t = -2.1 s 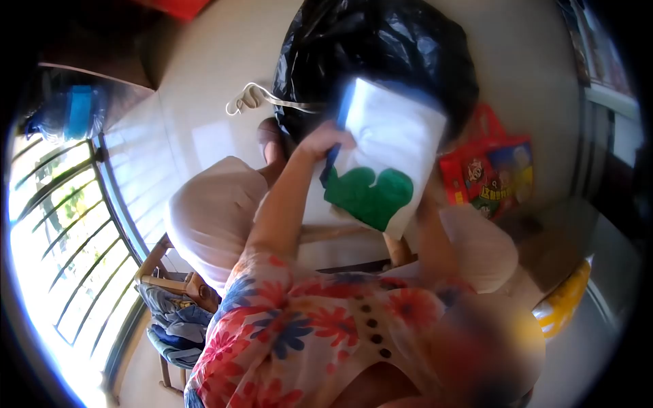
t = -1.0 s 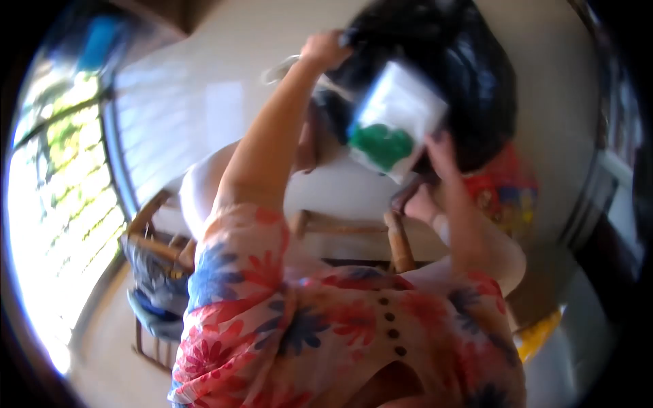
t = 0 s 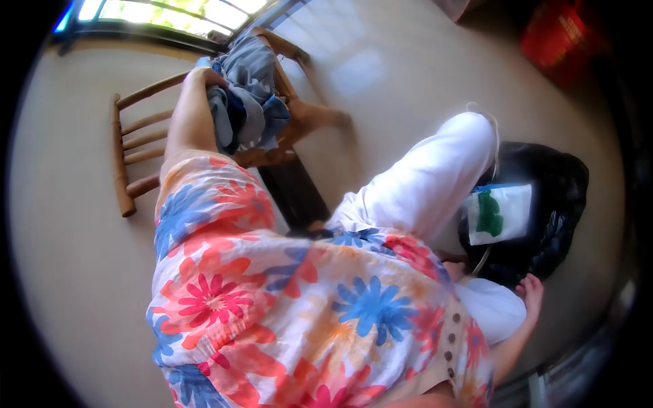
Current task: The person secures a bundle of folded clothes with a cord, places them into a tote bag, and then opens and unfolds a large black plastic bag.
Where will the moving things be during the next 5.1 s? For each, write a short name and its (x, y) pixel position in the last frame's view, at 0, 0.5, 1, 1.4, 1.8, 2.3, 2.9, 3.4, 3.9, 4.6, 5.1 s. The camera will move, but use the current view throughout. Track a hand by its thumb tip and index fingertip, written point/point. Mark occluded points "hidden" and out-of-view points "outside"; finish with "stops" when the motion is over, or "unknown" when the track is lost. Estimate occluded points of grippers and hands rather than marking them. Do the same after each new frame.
stack of folded blue clothes: (222, 114) (161, 120) (562, 126) (541, 219) (519, 199) (537, 191) (514, 197) stops
left hand: (227, 87)/(209, 65) (135, 108)/(136, 111) (471, 10)/(472, 15) (535, 192)/(543, 186) (499, 202)/(511, 177) (515, 195)/(524, 174) (253, 68)/(233, 63) (249, 72)/(233, 69) (272, 80)/(235, 72) (237, 87)/(221, 80) (242, 84)/(226, 83)
right hand: (527, 278)/(528, 275) (527, 272)/(527, 268) (561, 229)/(549, 211) (555, 257)/(542, 234) (506, 214)/(505, 217) (497, 210)/(508, 200) (503, 237)/(507, 232) (495, 242)/(499, 236) (489, 255)/(491, 251) stops

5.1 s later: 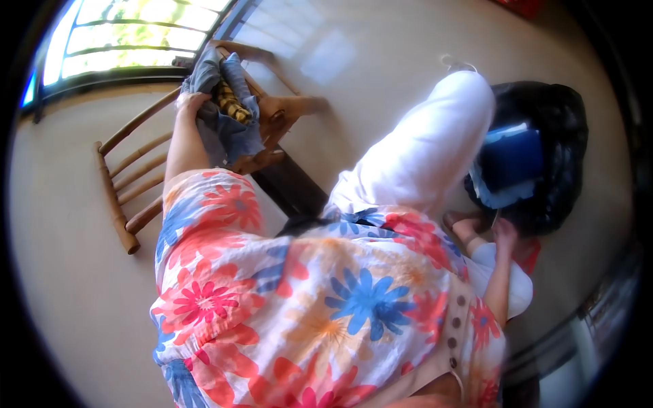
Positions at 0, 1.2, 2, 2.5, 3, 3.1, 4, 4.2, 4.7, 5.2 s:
bundle of grey and plaid clothes: (221, 105) (220, 98) (189, 114) (223, 99) (228, 99) (228, 100) (282, 93) (293, 91) (377, 1) (532, 113)
left hand: (211, 97)/(196, 99) (218, 98)/(200, 87) (151, 111)/(141, 120) (212, 90)/(198, 88) (241, 93)/(217, 85) (242, 97)/(217, 86) (240, 106)/(243, 103) (251, 99)/(258, 99) (365, 74)/(359, 73) (533, 80)/(533, 69)
right hand: (497, 222)/(500, 217) (500, 220)/(500, 214) (500, 213)/(501, 208) (502, 215)/(502, 210) (544, 107)/(538, 99) (525, 54)/(515, 47) (299, 62)/(303, 80) (316, 77)/(316, 87) (499, 16)/(468, 2) (548, 147)/(537, 139)

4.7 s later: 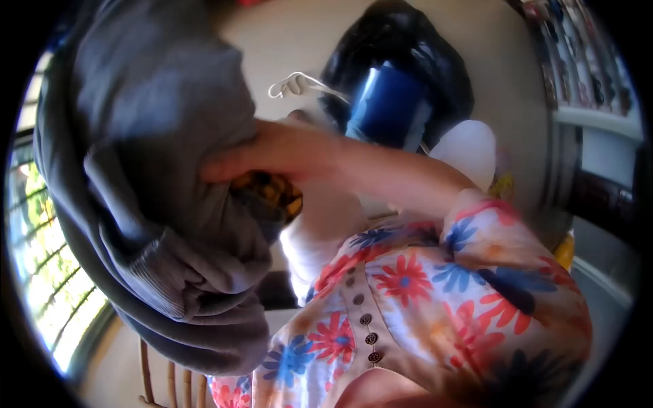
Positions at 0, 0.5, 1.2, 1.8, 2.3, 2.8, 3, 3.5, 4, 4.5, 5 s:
bundle of grey and plaid clothes: (158, 184) (342, 69) (380, 98) (388, 103) (387, 103) (381, 104) (379, 104) (367, 101) stops
cream cord: (299, 84) (299, 84) (299, 84) (299, 84) (299, 84) (301, 39) (305, 56) (425, 88) (411, 85) (455, 70) (472, 68)
left hand: (218, 224)/(215, 219) (316, 54)/(307, 38) (374, 110)/(372, 78) (355, 70)/(357, 69) (363, 67)/(366, 71) (313, 72)/(311, 79) (287, 70)/(292, 72) (424, 89)/(415, 92) (412, 87)/(402, 91) (400, 83)/(395, 89) (402, 84)/(401, 92)
right hand: (209, 177)/(187, 155) (386, 81)/(371, 84) (402, 103)/(425, 89) (407, 128)/(413, 113) (406, 124)/(410, 112) (400, 122)/(408, 110) (399, 120)/(406, 107) (392, 115)/(402, 101) (410, 128)/(404, 130) (450, 98)/(445, 100) (414, 80)/(411, 89)

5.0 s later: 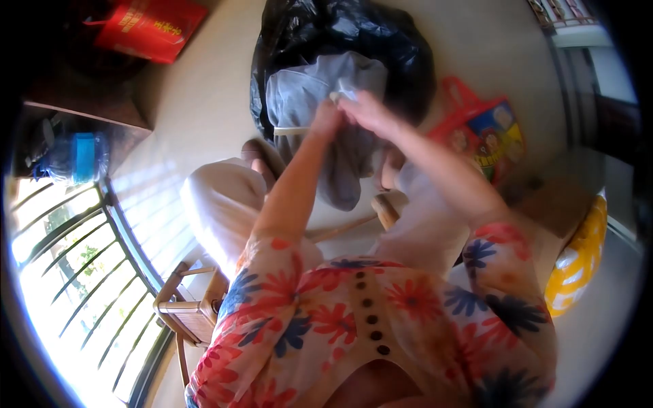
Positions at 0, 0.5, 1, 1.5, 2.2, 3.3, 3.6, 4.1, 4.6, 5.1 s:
cream cord: (332, 100) (323, 84) (347, 94) (360, 90) (340, 101) (338, 94) (327, 106) (323, 94) (331, 105) (369, 87)
left hand: (345, 100)/(347, 110) (338, 101)/(344, 100) (345, 87)/(357, 99) (341, 90)/(351, 96) (337, 112)/(338, 107) (335, 93)/(330, 89) (303, 104)/(294, 112) (307, 80)/(317, 102) (259, 95)/(268, 114) (389, 98)/(384, 83)
right hand: (341, 102)/(343, 111) (320, 78)/(318, 94) (363, 108)/(353, 96) (387, 87)/(386, 101) (358, 88)/(351, 89) (358, 83)/(359, 84) (378, 96)/(385, 100) (360, 56)/(363, 74) (392, 71)/(395, 85) (363, 99)/(366, 107)

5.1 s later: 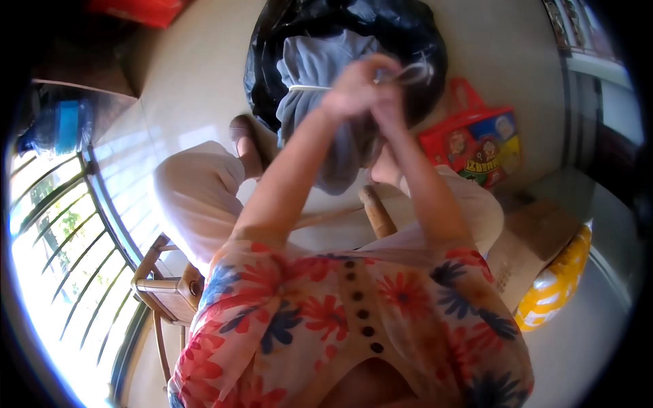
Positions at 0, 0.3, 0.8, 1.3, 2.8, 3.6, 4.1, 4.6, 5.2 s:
stack of folded blue clothes: hidden hidden (283, 133) (294, 129) (287, 129) (283, 120) (283, 127) (283, 149) hidden
bundle of grey and plaid clothes: (332, 105) (332, 105) (335, 106) (343, 108) (341, 114) (327, 118) (331, 124) (325, 125) (326, 121)
cream cord: (377, 80) (364, 77) (357, 87) (364, 102) (353, 102) (350, 89) (365, 77) (364, 96) (317, 95)
left hand: (397, 94)/(393, 76) (363, 93)/(359, 88) (366, 85)/(364, 100) (368, 97)/(358, 106) (343, 98)/(339, 117) (346, 89)/(347, 81) (372, 93)/(368, 92) (372, 92)/(365, 98) (363, 101)/(359, 94)
right hand: (366, 88)/(367, 97) (366, 80)/(366, 97) (384, 67)/(386, 76) (412, 95)/(415, 106) (404, 82)/(397, 87) (381, 68)/(380, 77) (379, 74)/(374, 82) (373, 87)/(374, 94) (342, 94)/(352, 95)

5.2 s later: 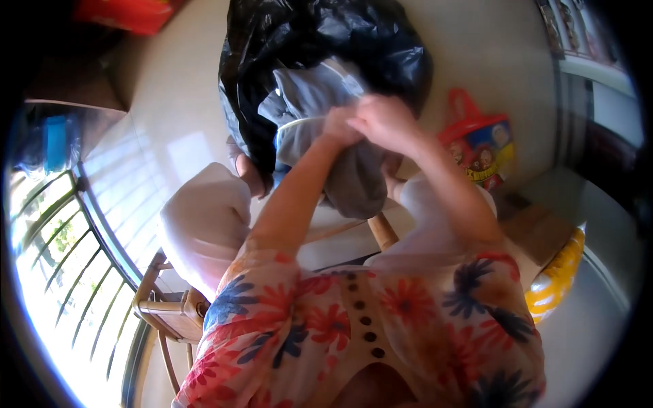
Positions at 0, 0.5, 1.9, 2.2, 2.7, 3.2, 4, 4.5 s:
cream cord: (321, 116) (324, 110) (339, 110) (339, 111) (335, 113) (336, 114) (329, 117) (342, 131)
left hand: (366, 121)/(362, 112) (357, 114)/(353, 121) (352, 113)/(350, 108) (354, 113)/(351, 109) (351, 119)/(349, 116) (352, 118)/(349, 117) (369, 117)/(361, 132) (345, 119)/(344, 140)
right hand: (352, 120)/(360, 120) (367, 126)/(363, 119) (359, 120)/(358, 121) (360, 119)/(351, 109) (362, 115)/(358, 110) (367, 105)/(366, 103) (376, 111)/(372, 109) (375, 119)/(372, 119)

